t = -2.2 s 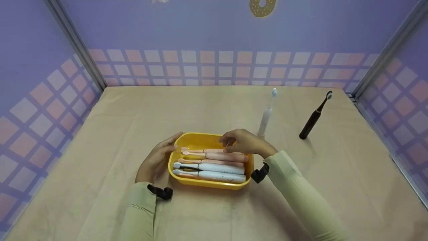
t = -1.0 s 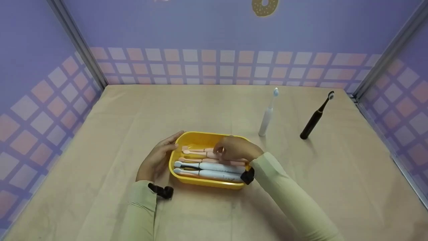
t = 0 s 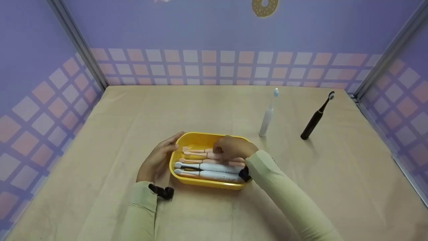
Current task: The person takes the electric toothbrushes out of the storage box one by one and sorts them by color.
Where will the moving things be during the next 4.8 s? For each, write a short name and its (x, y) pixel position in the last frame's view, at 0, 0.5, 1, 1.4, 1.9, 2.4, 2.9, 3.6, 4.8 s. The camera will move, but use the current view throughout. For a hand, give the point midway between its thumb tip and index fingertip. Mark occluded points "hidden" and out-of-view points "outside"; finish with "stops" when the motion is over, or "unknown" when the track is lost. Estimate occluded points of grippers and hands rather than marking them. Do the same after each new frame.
pink electric toothbrush: (217, 156) (217, 156) (217, 156) (217, 156) (216, 158) (216, 157) (216, 157) (217, 149) (238, 123)
right hand: (215, 154) (215, 154) (216, 154) (216, 153) (215, 157) (214, 156) (216, 156) (218, 149) (235, 124)

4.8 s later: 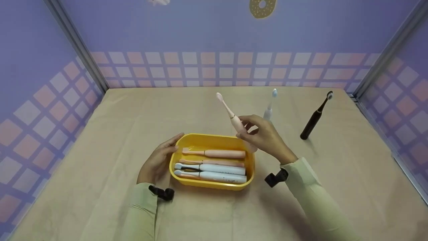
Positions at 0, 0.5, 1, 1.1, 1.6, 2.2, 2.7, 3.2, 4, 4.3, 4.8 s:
pink electric toothbrush: (237, 124) (257, 115) (281, 110) (286, 110) (304, 113) (320, 117) (336, 123) (352, 130) (367, 136) (369, 137) (371, 138)
right hand: (234, 125) (252, 116) (276, 112) (280, 112) (298, 113) (313, 117) (330, 122) (346, 127) (360, 134) (361, 135) (363, 136)

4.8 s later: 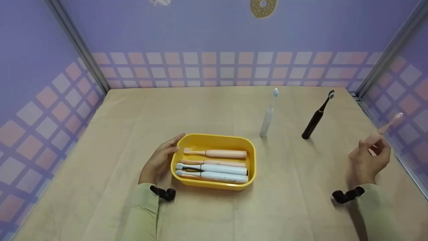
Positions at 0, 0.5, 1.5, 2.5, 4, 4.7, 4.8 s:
right hand: (365, 136) (360, 134) (359, 134) (367, 133) (267, 135) (237, 151) (234, 154)

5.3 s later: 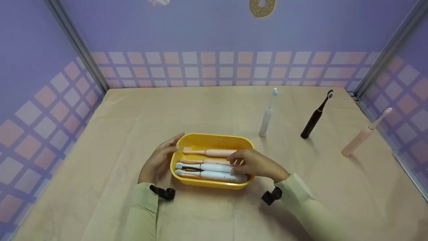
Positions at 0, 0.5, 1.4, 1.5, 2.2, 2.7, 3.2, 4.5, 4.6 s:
white electric toothbrush: (211, 167) (211, 167) (212, 166) (211, 166) (211, 163) (212, 157) (214, 153) (241, 131) (243, 130)
right hand: (226, 164) (224, 167) (225, 166) (225, 166) (224, 163) (225, 161) (226, 159) (241, 142) (243, 141)

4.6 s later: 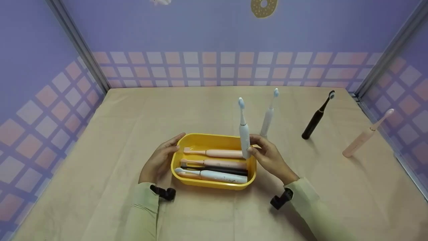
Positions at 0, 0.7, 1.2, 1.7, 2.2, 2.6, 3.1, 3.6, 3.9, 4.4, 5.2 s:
white electric toothbrush: (244, 130) (261, 121) (267, 120) (268, 119) (270, 117) (269, 118) (267, 120) stops
right hand: (244, 141) (256, 132) (262, 129) (265, 128) (266, 127) (264, 127) (262, 128) stops

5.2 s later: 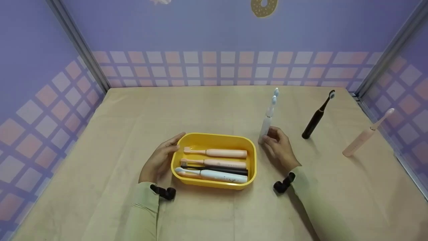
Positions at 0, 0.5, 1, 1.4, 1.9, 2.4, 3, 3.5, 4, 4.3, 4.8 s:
right hand: (262, 130) (266, 128) (271, 127) (268, 128) (253, 131) (233, 145) (224, 164) (225, 173) stops

